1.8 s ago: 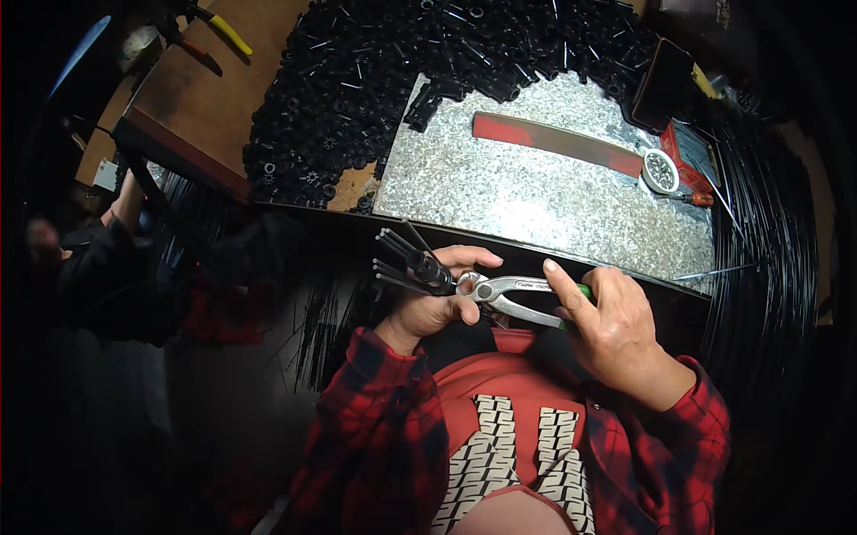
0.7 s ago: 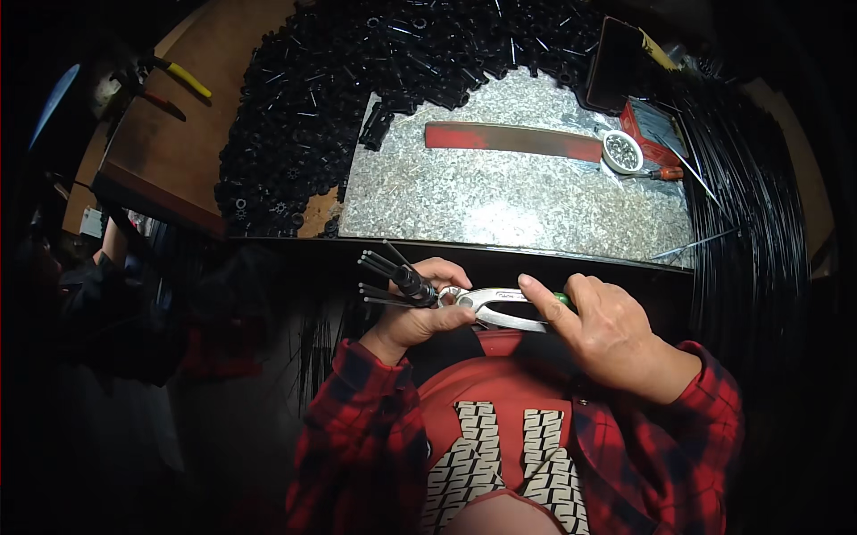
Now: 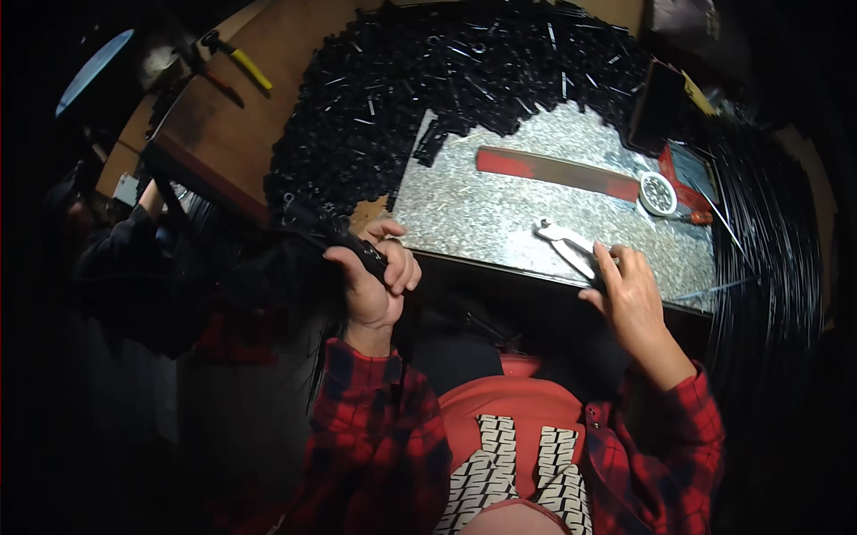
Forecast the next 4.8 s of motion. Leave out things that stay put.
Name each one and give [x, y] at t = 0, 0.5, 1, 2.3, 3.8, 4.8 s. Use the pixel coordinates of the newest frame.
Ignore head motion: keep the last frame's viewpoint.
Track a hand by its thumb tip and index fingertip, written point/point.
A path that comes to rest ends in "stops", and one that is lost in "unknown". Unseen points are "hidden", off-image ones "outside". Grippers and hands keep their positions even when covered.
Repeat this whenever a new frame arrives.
green-handled end-cutting pliers: [578, 255] [613, 220] stops
black umbrella rib assembly with runner: [382, 265] [385, 286] [493, 318] [561, 314] [576, 332] [551, 289]
left hand: [318, 253]/[400, 230] [206, 277]/[283, 215] [285, 260]/[343, 246] [527, 284]/[489, 221] [573, 291]/[578, 269] [477, 160]/[477, 142]
right hand: [585, 298]/[595, 247] [506, 400]/[489, 366] [619, 369]/[572, 280] [527, 343]/[545, 272] [562, 316]/[576, 302] [573, 247]/[576, 241]

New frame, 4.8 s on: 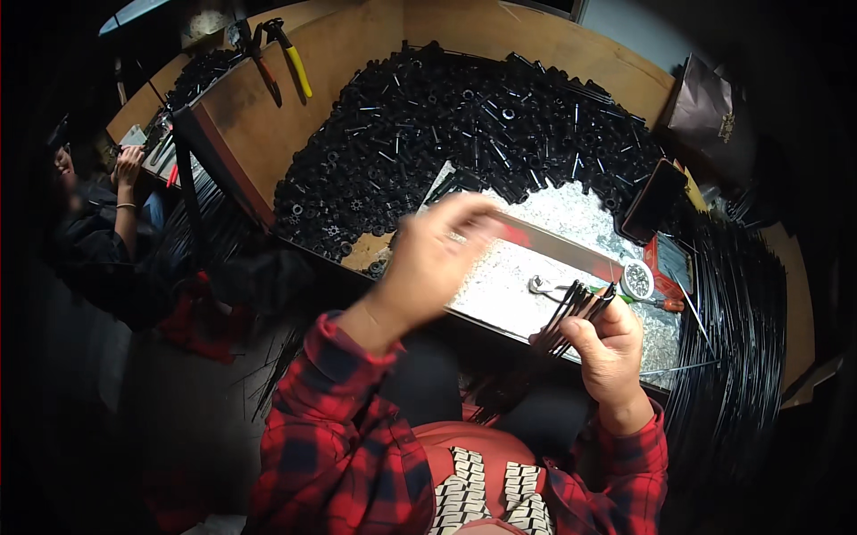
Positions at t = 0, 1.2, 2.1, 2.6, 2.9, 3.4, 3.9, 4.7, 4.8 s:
black umbrella rib assembly with runner: [536, 354] [540, 345] [547, 357] [547, 358] [549, 358] [554, 364] [553, 354] [522, 373] [518, 373]
black plastic notch cap: hidden [512, 228] [557, 259] [553, 265] [557, 277] [555, 282] [561, 252] [502, 288] [499, 290]
left hand: [493, 228]/[495, 210] [503, 236]/[517, 207] [552, 279]/[562, 246] [542, 271]/[555, 251] [538, 281]/[551, 261] [549, 292]/[574, 270] [559, 259]/[560, 227] [518, 315]/[522, 289] [517, 316]/[521, 293]
right hand: [562, 321]/[565, 317] [548, 305]/[551, 313] [546, 300]/[533, 292] [551, 299]/[536, 310] [552, 302]/[536, 320] [550, 315]/[537, 328] [547, 301]/[545, 305] [505, 324]/[520, 327] [502, 321]/[518, 326]

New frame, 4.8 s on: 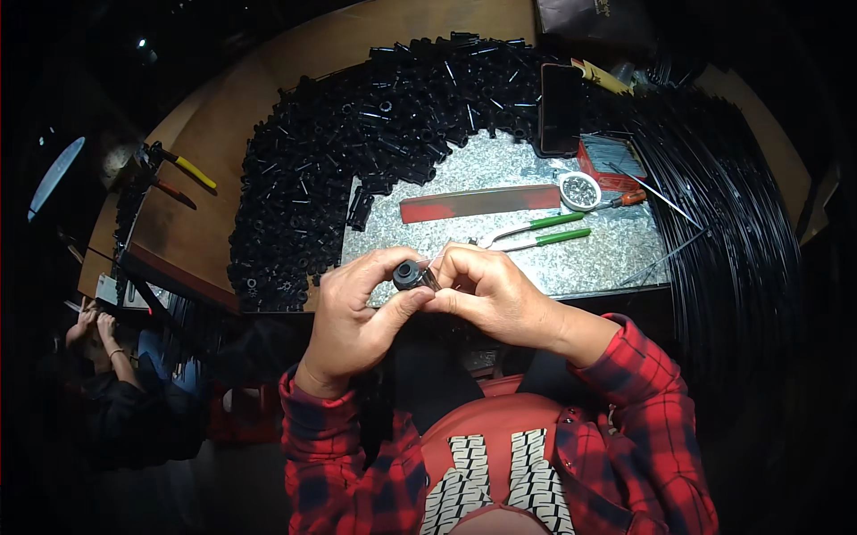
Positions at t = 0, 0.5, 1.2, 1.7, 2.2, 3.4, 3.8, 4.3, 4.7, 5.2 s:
green-handled end-cutting pliers: [533, 234] [533, 234] [519, 237] [531, 234] [512, 243] [516, 305] [524, 382] [520, 378] [515, 365] [520, 336]
black umbrella rib assembly with runner: [462, 341] [446, 345] [416, 358] [428, 353] [437, 353] [430, 332] [439, 355] [435, 352] [428, 342] [445, 341]
black plastic notch cap: [407, 274] [390, 285] [369, 315] [389, 325] [376, 325] [416, 326] [429, 350] [425, 347] [418, 336] [435, 335]
left hand: [430, 291]/[424, 269] [420, 273]/[400, 276] [402, 298]/[380, 294] [424, 308]/[407, 308] [418, 315]/[389, 294] [467, 333]/[441, 312] [454, 396]/[461, 353] [446, 395]/[462, 346] [447, 383]/[458, 331] [476, 381]/[465, 317]
right hand: [428, 300]/[450, 297] [425, 302]/[445, 299] [523, 259]/[527, 244] [543, 248]/[550, 230] [520, 260]/[538, 252] [528, 310]/[549, 296] [542, 422]/[532, 400] [540, 394]/[541, 397] [537, 354]/[543, 385] [562, 345]/[523, 311]

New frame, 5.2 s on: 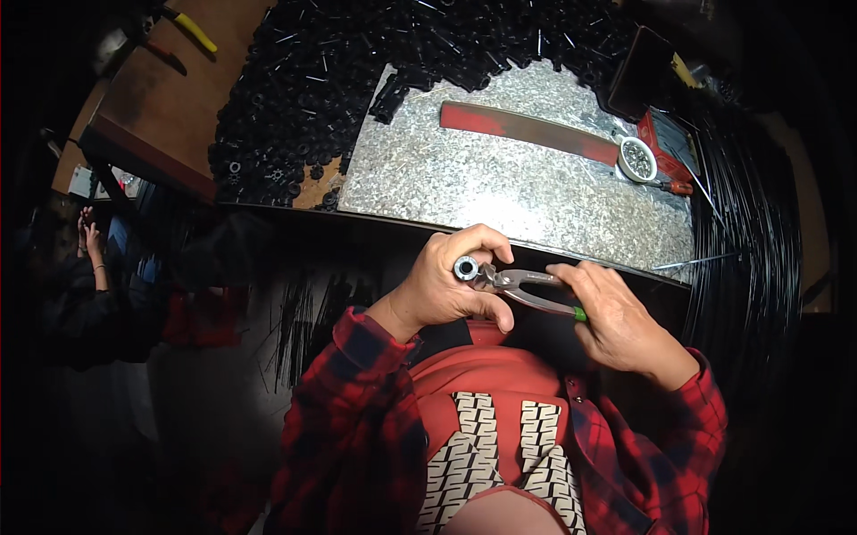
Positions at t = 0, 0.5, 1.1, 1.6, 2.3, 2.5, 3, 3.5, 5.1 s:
green-handled end-cutting pliers: [549, 292] [539, 295] [637, 145] [616, 138] [558, 201] [491, 279] [478, 279] [467, 278] [528, 238]
black umbrella rib assembly with runner: [477, 280] [469, 273] [463, 290] [466, 296] [472, 285] [473, 289] [465, 290] hidden [435, 272]
black plastic notch cap: [466, 269] [456, 261] [461, 285] [463, 292] [470, 280] [471, 284] [464, 285] [461, 285] [429, 266]
left hand: [508, 338]/[503, 256] [505, 314]/[494, 249] [511, 340]/[495, 255] [515, 346]/[498, 260] [526, 317]/[494, 236] [527, 311]/[500, 238] [511, 339]/[489, 236] [516, 310]/[483, 229] [483, 310]/[461, 216]
right hand: [590, 314]/[562, 266] [543, 314]/[558, 302] [649, 172]/[652, 168] [636, 161]/[640, 156] [542, 235]/[545, 234] [496, 300]/[506, 274] [495, 290]/[498, 275] [485, 300]/[489, 273] [518, 299]/[523, 245]

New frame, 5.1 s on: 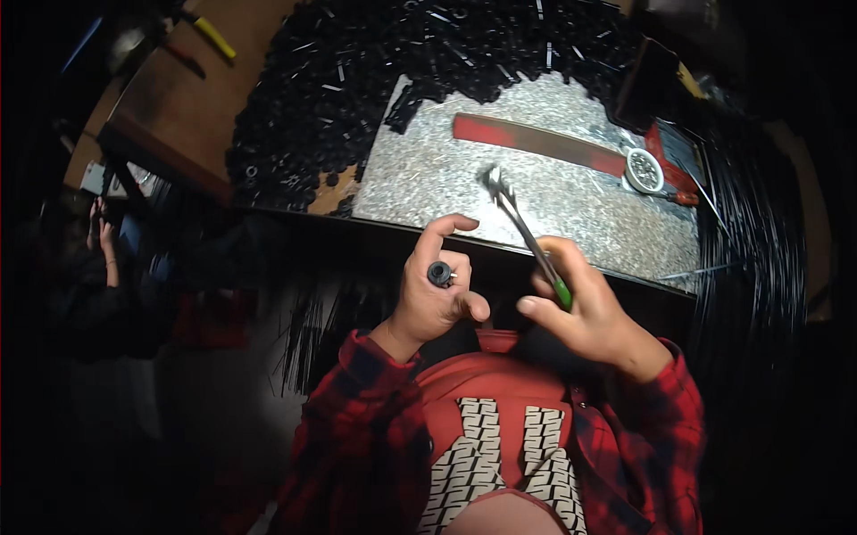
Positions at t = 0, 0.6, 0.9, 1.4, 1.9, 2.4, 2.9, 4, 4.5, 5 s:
green-handled end-cutting pliers: [536, 247] [537, 294] [539, 291] [535, 299] [524, 314] [571, 233] [612, 216] stops
black umbrella rib assembly with runner: [445, 278] [447, 280] [452, 285] [454, 283] [447, 295] [320, 262] hidden hidden hidden hidden
black plastic notch cap: [439, 273] [439, 274] [446, 280] [448, 278] [443, 289] [301, 252] hidden hidden hidden hidden
bunch of loose black umbrella ribs: hidden hidden hidden hidden hidden hidden [765, 260] [768, 252] [771, 233] [793, 222]
left hand: [491, 316]/[471, 224] [495, 320]/[486, 251] [503, 318]/[489, 251] [508, 321]/[482, 247] [495, 304]/[487, 265] [249, 256]/[305, 199] [101, 344]/[138, 298] [365, 259]/[358, 257] [376, 264]/[369, 259] [381, 269]/[372, 261]
right hand: [525, 306]/[531, 253] [569, 308]/[535, 273] [579, 299]/[540, 268] [574, 325]/[538, 275] [567, 328]/[533, 289] [570, 263]/[575, 210] [745, 276]/[761, 249] [769, 267]/[779, 261] [777, 260]/[780, 256] [801, 240]/[803, 241]

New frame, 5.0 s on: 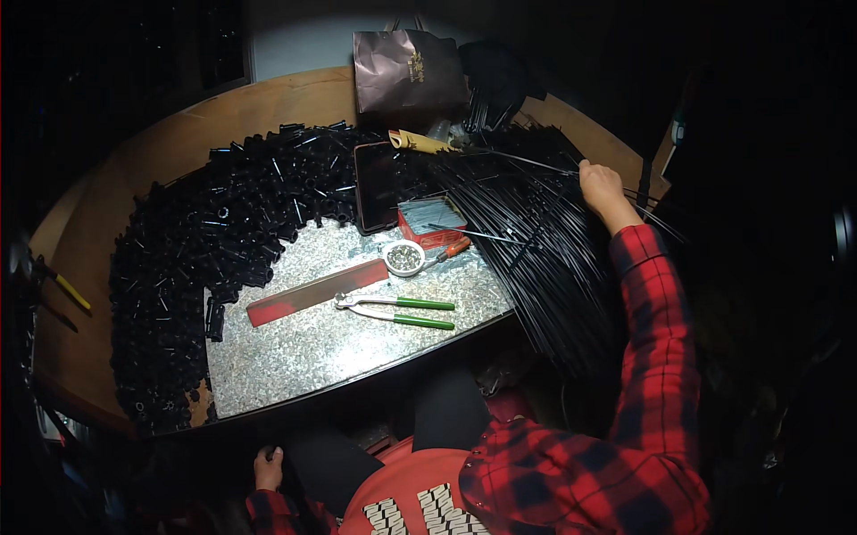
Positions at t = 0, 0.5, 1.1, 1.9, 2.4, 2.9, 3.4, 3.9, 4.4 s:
bunch of loose black umbrella ribs: [569, 171] [592, 146] [517, 94] [252, 281] [207, 320] [228, 310] [238, 340] [249, 340] [262, 339]
thin pair of black umbrella ribs: hidden hidden hidden hidden hidden hidden [513, 239] [520, 237] [444, 167]
left hand: [278, 448]/[270, 445] [282, 448]/[273, 444] [329, 440]/[307, 412] [304, 299]/[241, 246] [203, 291]/[189, 280] [241, 284]/[239, 271] [243, 312]/[244, 300] unknown
right hand: [586, 176]/[589, 175] [621, 143]/[622, 142] [593, 121]/[593, 116] [306, 257]/[302, 244] [315, 314]/[310, 296] [374, 410]/[369, 375] [520, 249]/[529, 247] [539, 245]/[549, 240] [471, 195]/[477, 188]

